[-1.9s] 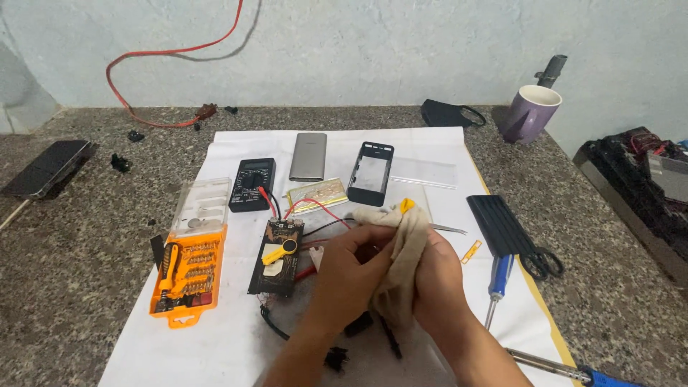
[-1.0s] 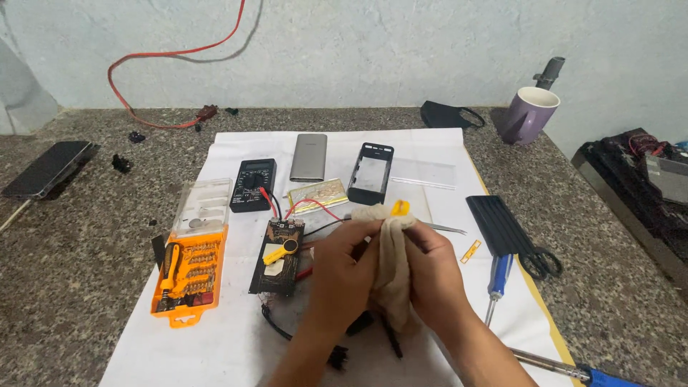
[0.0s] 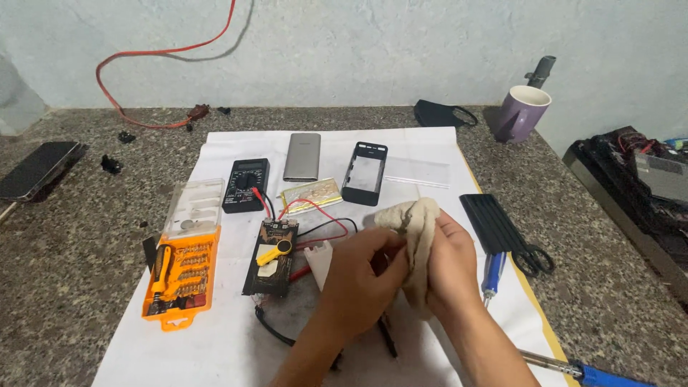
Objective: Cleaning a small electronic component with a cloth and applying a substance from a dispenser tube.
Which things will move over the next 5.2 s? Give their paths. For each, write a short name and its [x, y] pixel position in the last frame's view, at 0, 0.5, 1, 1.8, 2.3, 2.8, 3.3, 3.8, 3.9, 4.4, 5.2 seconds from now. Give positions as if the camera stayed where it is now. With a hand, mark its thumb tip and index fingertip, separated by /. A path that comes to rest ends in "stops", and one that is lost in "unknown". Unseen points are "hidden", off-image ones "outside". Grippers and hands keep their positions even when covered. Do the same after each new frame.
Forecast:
beige cloth: [417, 242] [415, 252] [424, 257] [450, 266] [429, 286] [428, 287] [445, 263] [411, 293] [410, 294] [413, 298] [408, 306]
small yellow strip component: [414, 216] [411, 233] [408, 251] [401, 226] [407, 226] [382, 231] [378, 230] [367, 247] [373, 246] [397, 230] [406, 219]
left hand: [406, 250]/[398, 266] [421, 268]/[409, 275] [405, 262]/[411, 261] [389, 234]/[397, 252] [392, 238]/[401, 227] [386, 238]/[383, 228] [384, 236]/[380, 229] [395, 238]/[377, 235] [397, 238]/[377, 236] [392, 241]/[392, 231] [384, 229]/[392, 226]
right hand: [417, 219]/[406, 218] [422, 218]/[408, 236] [430, 206]/[427, 243] [465, 206]/[421, 203] [405, 228]/[399, 228] [404, 229]/[399, 224] [461, 203]/[459, 199] [402, 219]/[388, 230] [408, 217]/[394, 232] [405, 221]/[382, 222] [398, 226]/[389, 225]

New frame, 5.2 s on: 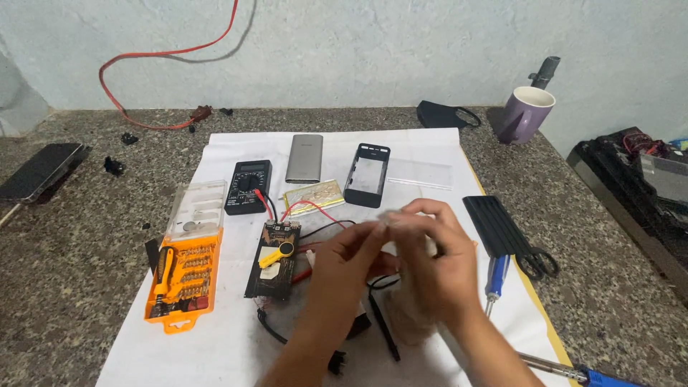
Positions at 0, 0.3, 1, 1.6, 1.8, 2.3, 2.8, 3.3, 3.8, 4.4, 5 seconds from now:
beige cloth: [409, 310] [408, 311] [417, 305] [454, 269] [425, 311] [415, 296] [423, 300] [441, 280] [409, 299] [432, 275] [440, 275]
small yellow strip component: [407, 221] [410, 216] [406, 224] [403, 231] [402, 235] [400, 245] [388, 230] [436, 258] [412, 241] [387, 221] [402, 227]
left hand: [384, 231]/[393, 228] [389, 244]/[388, 210] [398, 250]/[406, 205] [387, 245]/[378, 200] [393, 246]/[379, 198] [399, 250]/[409, 212] [388, 243]/[377, 200] [416, 265]/[425, 242] [393, 240]/[398, 244] [379, 233]/[386, 241] [390, 239]/[396, 245]
right hand: [398, 228]/[390, 227] [396, 233]/[382, 218] [412, 214]/[397, 215] [481, 188]/[459, 190] [399, 231]/[389, 208] [419, 207]/[407, 217] [391, 239]/[386, 233] [457, 196]/[443, 200] [393, 238]/[382, 231] [439, 208]/[422, 207] [457, 193]/[444, 194]

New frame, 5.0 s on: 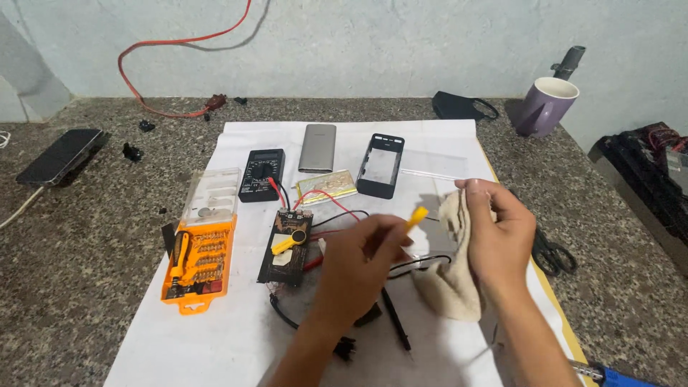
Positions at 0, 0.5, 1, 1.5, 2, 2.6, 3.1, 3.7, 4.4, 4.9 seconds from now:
beige cloth: [454, 267] [434, 272] [439, 274] [431, 277] [424, 276] [434, 261] [433, 253] [440, 255] [427, 265] [410, 291]
small yellow strip component: [416, 217] [432, 229] [426, 222] [405, 203] [355, 203] [389, 222] [386, 227] [396, 235] [398, 241] [366, 197]
left hand: [404, 229]/[409, 235] [419, 245]/[422, 236] [412, 231]/[413, 226] [397, 219]/[398, 221] [368, 205]/[351, 183] [399, 225]/[400, 210] [398, 232]/[394, 214] [407, 242]/[404, 224] [406, 247]/[405, 231] [356, 200]/[366, 192]
right hand: [474, 184]/[460, 185] [453, 193]/[436, 193] [459, 192]/[443, 188] [449, 194]/[435, 192] [434, 213]/[415, 192] [452, 198]/[458, 188] [449, 203]/[454, 190] [448, 203]/[452, 194] [430, 211]/[433, 202] [446, 211]/[435, 209]

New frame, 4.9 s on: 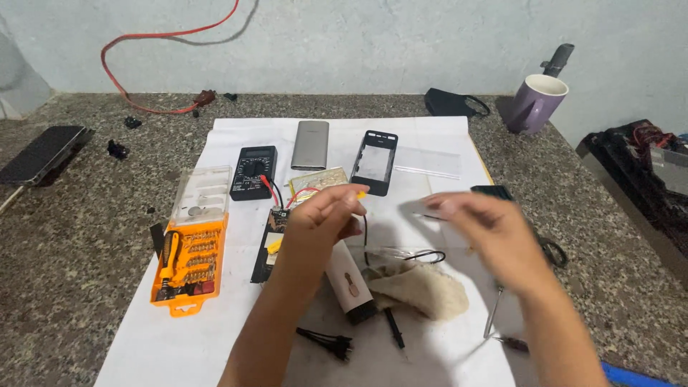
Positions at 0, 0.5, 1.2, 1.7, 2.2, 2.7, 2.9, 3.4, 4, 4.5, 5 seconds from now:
beige cloth: [421, 290] [421, 290] [425, 274] [431, 263] [423, 275] stops
small yellow strip component: [360, 195] [293, 172] [356, 200] [386, 211] [401, 219] [399, 216] [398, 216] [381, 220] [394, 204] [384, 203] [383, 212]
white dispenser tube with black tip: [349, 282] [349, 282] [475, 190] [495, 188] [475, 195] [467, 197] [469, 196] [469, 195] [487, 200] [468, 199] [450, 215]
left hand: [350, 198]/[360, 189] [295, 181]/[295, 159] [359, 211]/[355, 196] [389, 220]/[383, 210] [398, 222]/[395, 216] [396, 221]/[396, 217] [396, 219]/[394, 214] [378, 210]/[369, 187] [385, 216]/[383, 207] [378, 208]/[370, 184] [375, 203]/[370, 188]
right hand: [441, 208]/[430, 206] [379, 257]/[384, 249] [464, 203]/[454, 189] [498, 192]/[471, 187] [439, 211]/[440, 200] [432, 214]/[445, 199] [436, 213]/[445, 201] [429, 213]/[441, 203] [441, 214]/[459, 187] [439, 218]/[454, 201] [422, 231]/[444, 196]

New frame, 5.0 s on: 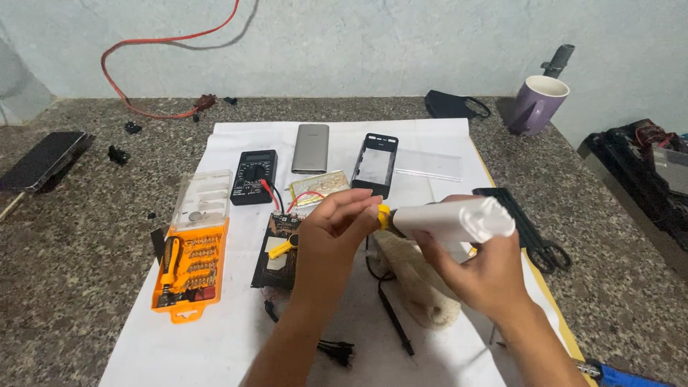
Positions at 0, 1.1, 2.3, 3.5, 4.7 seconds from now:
small yellow strip component: [384, 216] [383, 216] [403, 227] stops
white dispenser tube with black tip: [451, 219] [387, 276] stops
left hand: [376, 207]/[371, 191] [388, 221]/[380, 200] [391, 221]/[383, 211] [410, 236]/[409, 221] [403, 233]/[398, 218]
right hand: [424, 235]/[445, 200] [419, 235]/[406, 218] [419, 232]/[417, 209] [426, 236]/[427, 231] [410, 230]/[412, 222]

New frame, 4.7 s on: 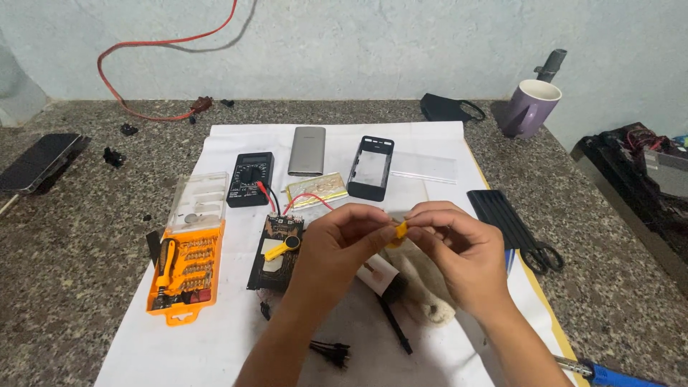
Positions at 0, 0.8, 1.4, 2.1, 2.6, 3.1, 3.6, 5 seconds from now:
small yellow strip component: [399, 231] [399, 218] [404, 219] [398, 226] [390, 223] [357, 198] hidden [389, 214]
white dispenser tube with black tip: [380, 276] [380, 276] [380, 276] [380, 276] [380, 276] [384, 234] [463, 207] [460, 208]
left hand: [398, 234]/[393, 219] [394, 229]/[385, 212] [399, 229]/[404, 211] [396, 231]/[402, 224] [395, 233]/[392, 225] [354, 208]/[358, 199] [382, 227]/[384, 220] [379, 222]/[384, 212]
right hand: [405, 231]/[407, 223] [405, 230]/[403, 223] [412, 224]/[402, 220] [406, 234]/[404, 221] [405, 228]/[407, 220] [375, 251]/[383, 224] [425, 226]/[443, 191] [424, 224]/[447, 197]

